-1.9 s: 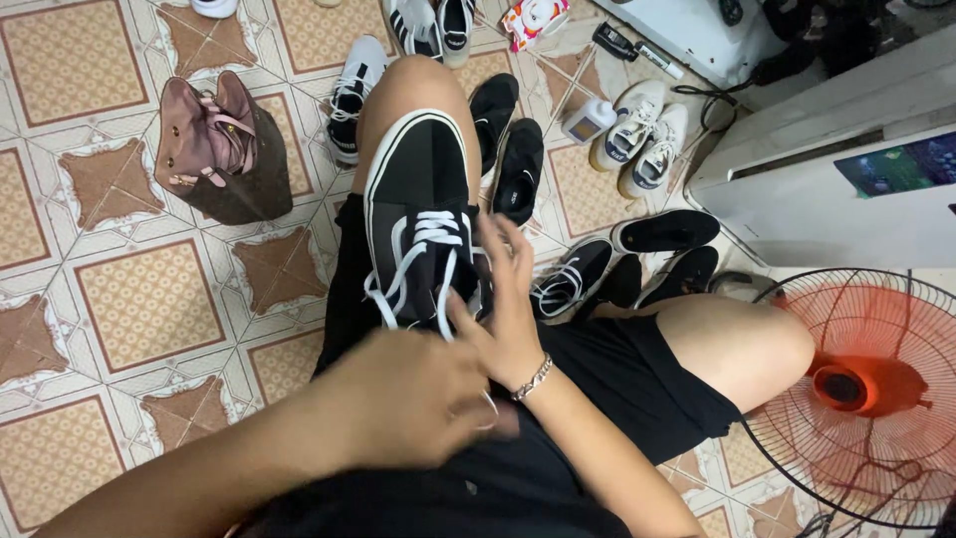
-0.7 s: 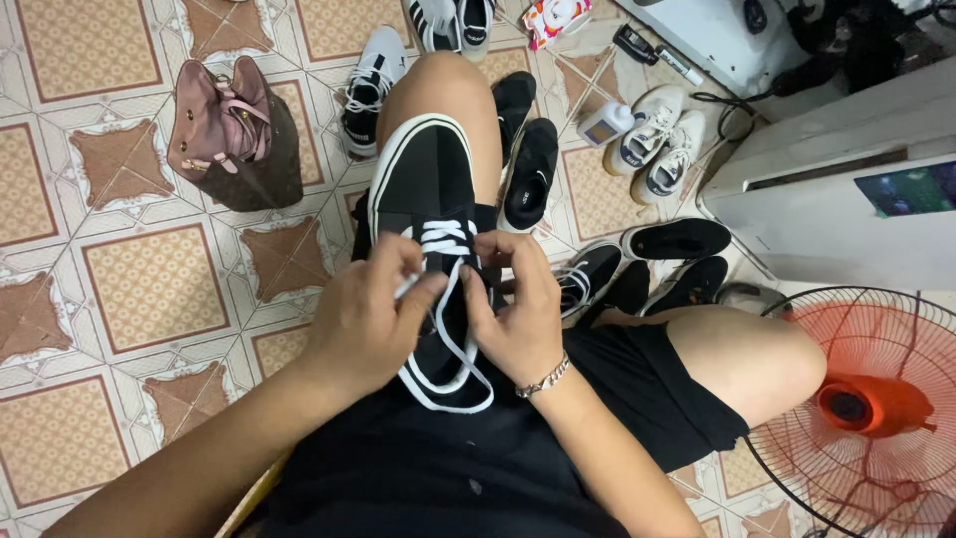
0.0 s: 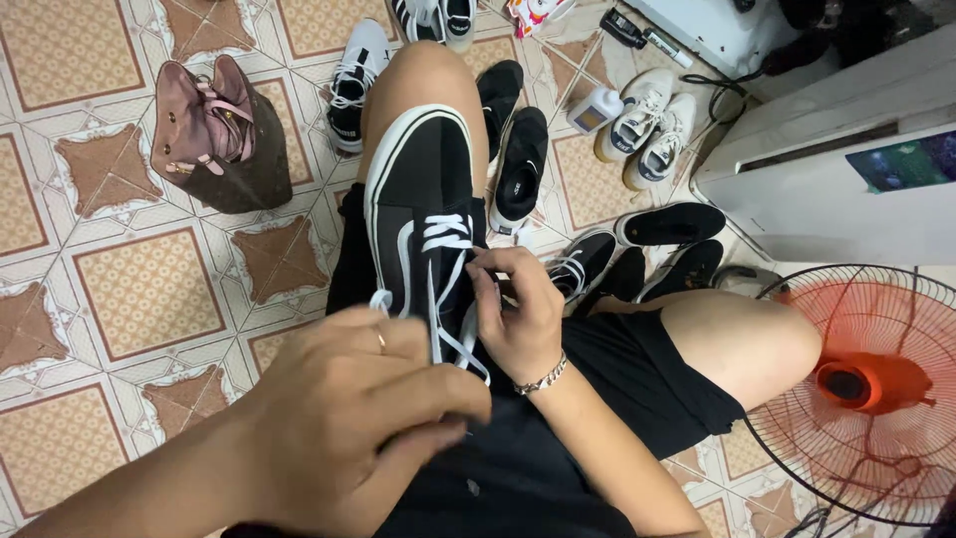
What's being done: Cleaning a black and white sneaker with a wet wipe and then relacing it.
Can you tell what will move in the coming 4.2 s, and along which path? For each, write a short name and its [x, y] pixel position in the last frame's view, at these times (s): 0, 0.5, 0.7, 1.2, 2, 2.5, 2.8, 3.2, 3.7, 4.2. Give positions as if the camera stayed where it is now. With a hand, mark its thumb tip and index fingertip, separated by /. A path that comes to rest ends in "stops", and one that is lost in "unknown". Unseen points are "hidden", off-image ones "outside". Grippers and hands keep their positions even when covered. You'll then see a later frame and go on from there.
black and white sneaker: [424, 224] [419, 218] [421, 221] [419, 219] [418, 242] [418, 242] [423, 245] [424, 241] [417, 235] [428, 241]
white shoelace: [445, 262] [392, 244] [395, 236] [433, 237] [457, 295] [433, 228] [437, 234] [437, 235] [434, 241] [511, 304]
left hand: [455, 431]/[471, 416] [158, 126]/[184, 116] [231, 118]/[245, 69] [406, 364]/[383, 323] [350, 303]/[348, 302] [385, 269]/[389, 261] [409, 255]/[407, 255] [430, 265]/[417, 259] [421, 299]/[397, 300] [428, 300]/[412, 287]
right hand: [481, 269]/[484, 256] [437, 317]/[445, 278] [428, 354]/[445, 305] [442, 331]/[437, 304] [652, 306]/[612, 314] [541, 212]/[588, 185] [472, 275]/[470, 261] [445, 289]/[438, 257] [458, 309]/[458, 287] [934, 417]/[896, 409]

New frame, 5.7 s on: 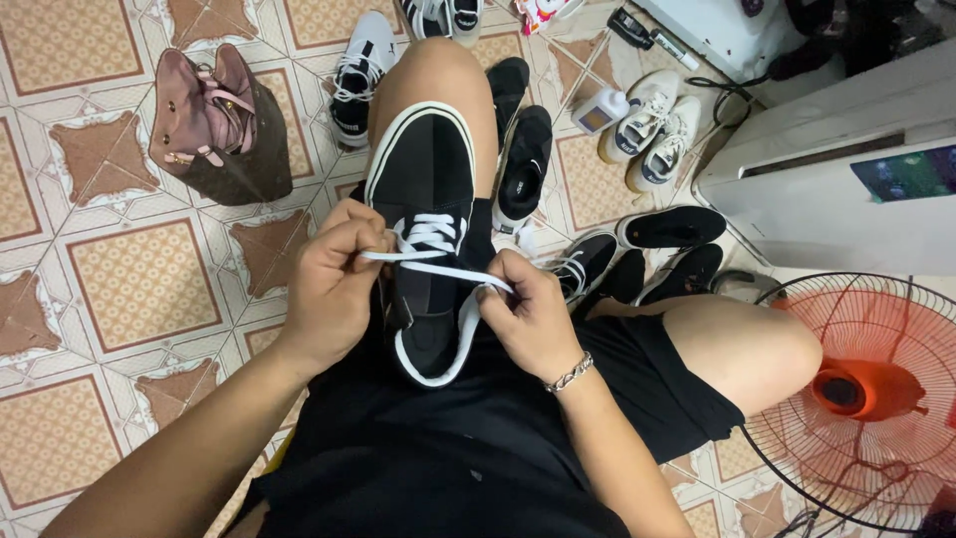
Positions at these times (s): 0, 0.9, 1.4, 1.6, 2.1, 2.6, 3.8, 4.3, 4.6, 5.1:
black and white sneaker: [423, 227] [418, 226] [433, 233] [424, 234] [428, 231] [435, 194] [438, 217] [443, 216] [439, 220] [432, 225]
white shoelace: [436, 260] [444, 286] [445, 272] [453, 293] [507, 307] [574, 330] [446, 225] [454, 222] [451, 227] [448, 252]
left hand: [386, 250]/[368, 269] [410, 277]/[394, 231] [430, 285]/[418, 283] [484, 520]/[491, 507] [486, 384]/[488, 351] [508, 312]/[480, 328] [455, 279]/[443, 261] [464, 271]/[456, 259] [465, 266]/[455, 257] [483, 409]/[463, 389]
right hand: [484, 292]/[495, 295] [560, 391]/[599, 420] [500, 356]/[508, 308] [474, 362]/[480, 338] [768, 534]/[733, 482] [691, 372]/[669, 357] [480, 258]/[494, 242] [485, 256]/[492, 233] [492, 281]/[494, 226] [469, 363]/[459, 343]

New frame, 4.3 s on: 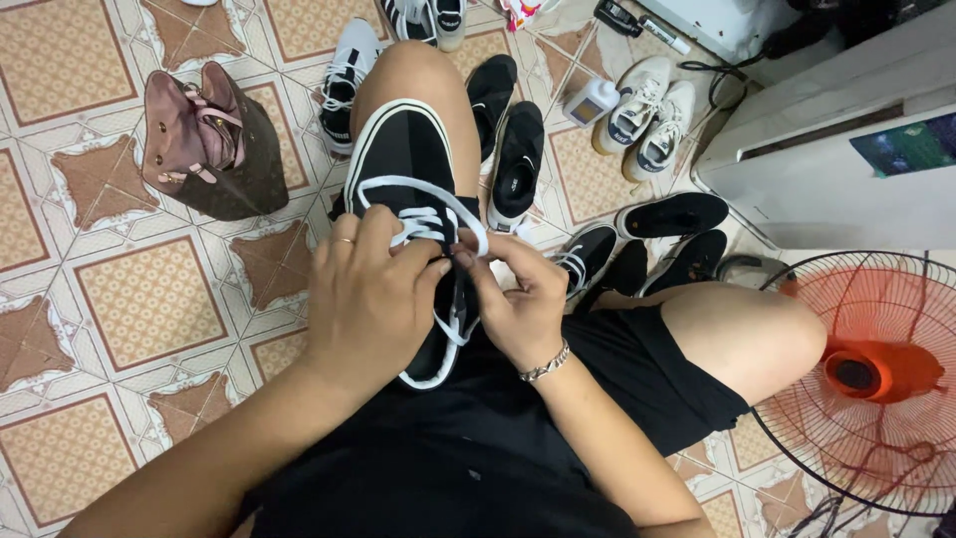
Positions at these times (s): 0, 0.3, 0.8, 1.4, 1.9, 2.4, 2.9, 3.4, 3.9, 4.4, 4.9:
black and white sneaker: [408, 214] [403, 217] [396, 222] [396, 222] [396, 253] [399, 238] [399, 244] [401, 239] stops
white shoelace: [430, 221] [427, 226] [421, 250] [472, 300] [425, 249] [425, 249] [433, 248] [422, 246] stops
left hand: [442, 268]/[433, 257] [443, 264]/[432, 256] [459, 402]/[440, 383] [483, 215]/[493, 231] [403, 118]/[406, 97] [379, 245]/[372, 237] [402, 243]/[395, 235] [387, 229]/[383, 223] [391, 227]/[381, 226] [386, 236]/[395, 216] [396, 231]/[393, 219]
right hand: [464, 252]/[468, 230] [471, 277]/[467, 221] [455, 360]/[441, 340] [626, 436]/[602, 425] [515, 321]/[533, 267] [428, 312]/[461, 221] [434, 317]/[464, 229] [429, 317]/[457, 229] stops

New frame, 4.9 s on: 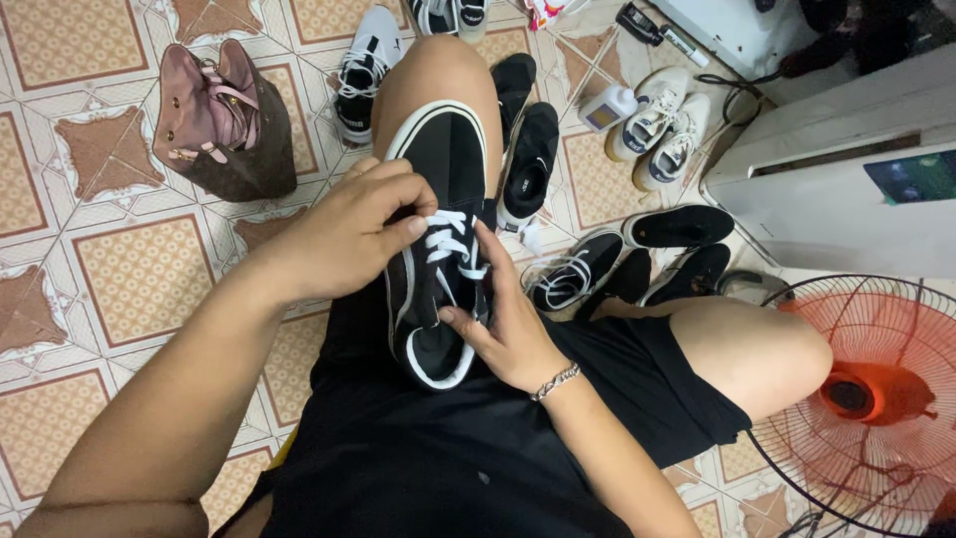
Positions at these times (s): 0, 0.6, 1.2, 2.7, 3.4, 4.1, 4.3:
white shoelace: [448, 239] [447, 241] [447, 252] [450, 241] [458, 245] stops
left hand: [425, 225]/[422, 211] [425, 232]/[420, 223] [441, 271]/[404, 202] [446, 266]/[435, 184] [428, 263]/[416, 240] [445, 247]/[424, 233] [443, 246]/[421, 235]
right hand: [443, 317]/[483, 224] [461, 312]/[481, 228] [451, 237]/[464, 225] [458, 242]/[476, 241] [486, 244]/[490, 242] [455, 291]/[495, 235] [457, 290]/[494, 237]

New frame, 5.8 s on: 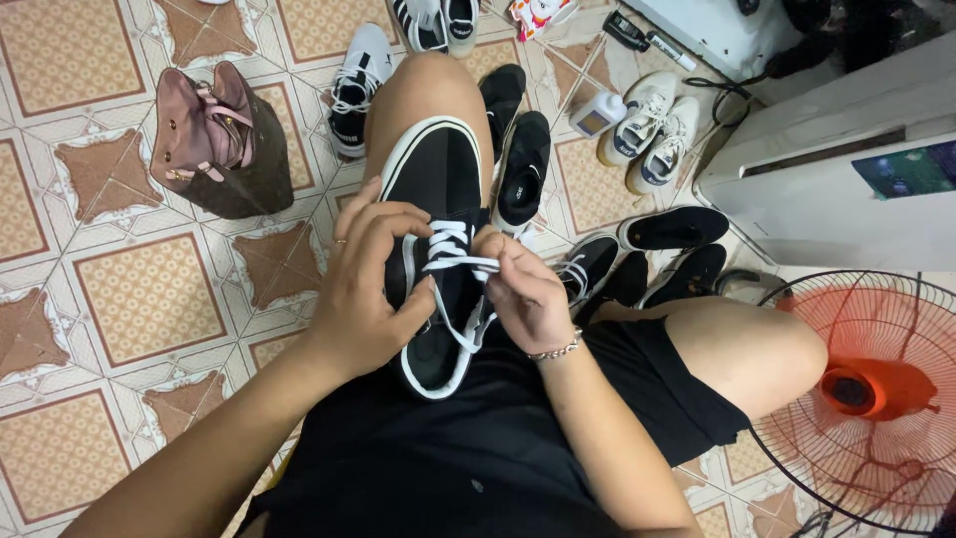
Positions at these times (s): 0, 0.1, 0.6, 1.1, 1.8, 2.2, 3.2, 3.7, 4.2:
black and white sneaker: [433, 239] [434, 240] [434, 237] [430, 244] [423, 246] [418, 252] [415, 245] stops
white shoelace: [454, 257] [456, 259] [459, 258] [452, 273] [498, 298] [489, 314] [441, 258] [434, 257] [433, 257]
left hand: [427, 282]/[419, 232] [427, 284]/[422, 235] [433, 287]/[444, 277] [437, 288]/[459, 213] [425, 317]/[446, 279] [434, 339]/[432, 332] [401, 279]/[406, 268] [410, 283]/[397, 273] [399, 291]/[406, 279]
right hand: [507, 254]/[488, 261] [511, 253]/[487, 263] [461, 299]/[498, 257] [472, 431]/[447, 426] [933, 521]/[924, 528] [826, 406]/[872, 381] [475, 304]/[451, 283] [435, 300]/[435, 281] [428, 300]/[427, 278]

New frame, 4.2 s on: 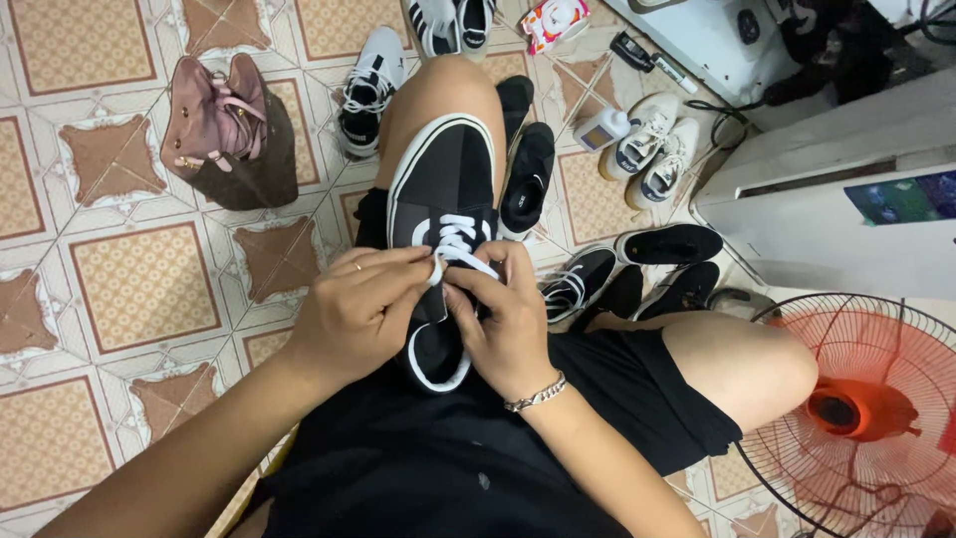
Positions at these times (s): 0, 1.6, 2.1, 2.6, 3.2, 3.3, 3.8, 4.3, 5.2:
black and white sneaker: [442, 235] [451, 227] [448, 236] [447, 237] [449, 236] [450, 238] [452, 219] stops
white shoelace: [456, 250] [468, 344] [457, 267] [455, 274] [460, 265] [464, 262] [581, 316] [527, 207] [462, 225]
left hand: [421, 280]/[430, 269] [437, 319]/[449, 316] [441, 314]/[389, 296] [439, 302]/[425, 281] [446, 306]/[429, 273] [445, 303]/[428, 259] [479, 321]/[463, 304] [482, 249]/[443, 223] [470, 286]/[465, 276]

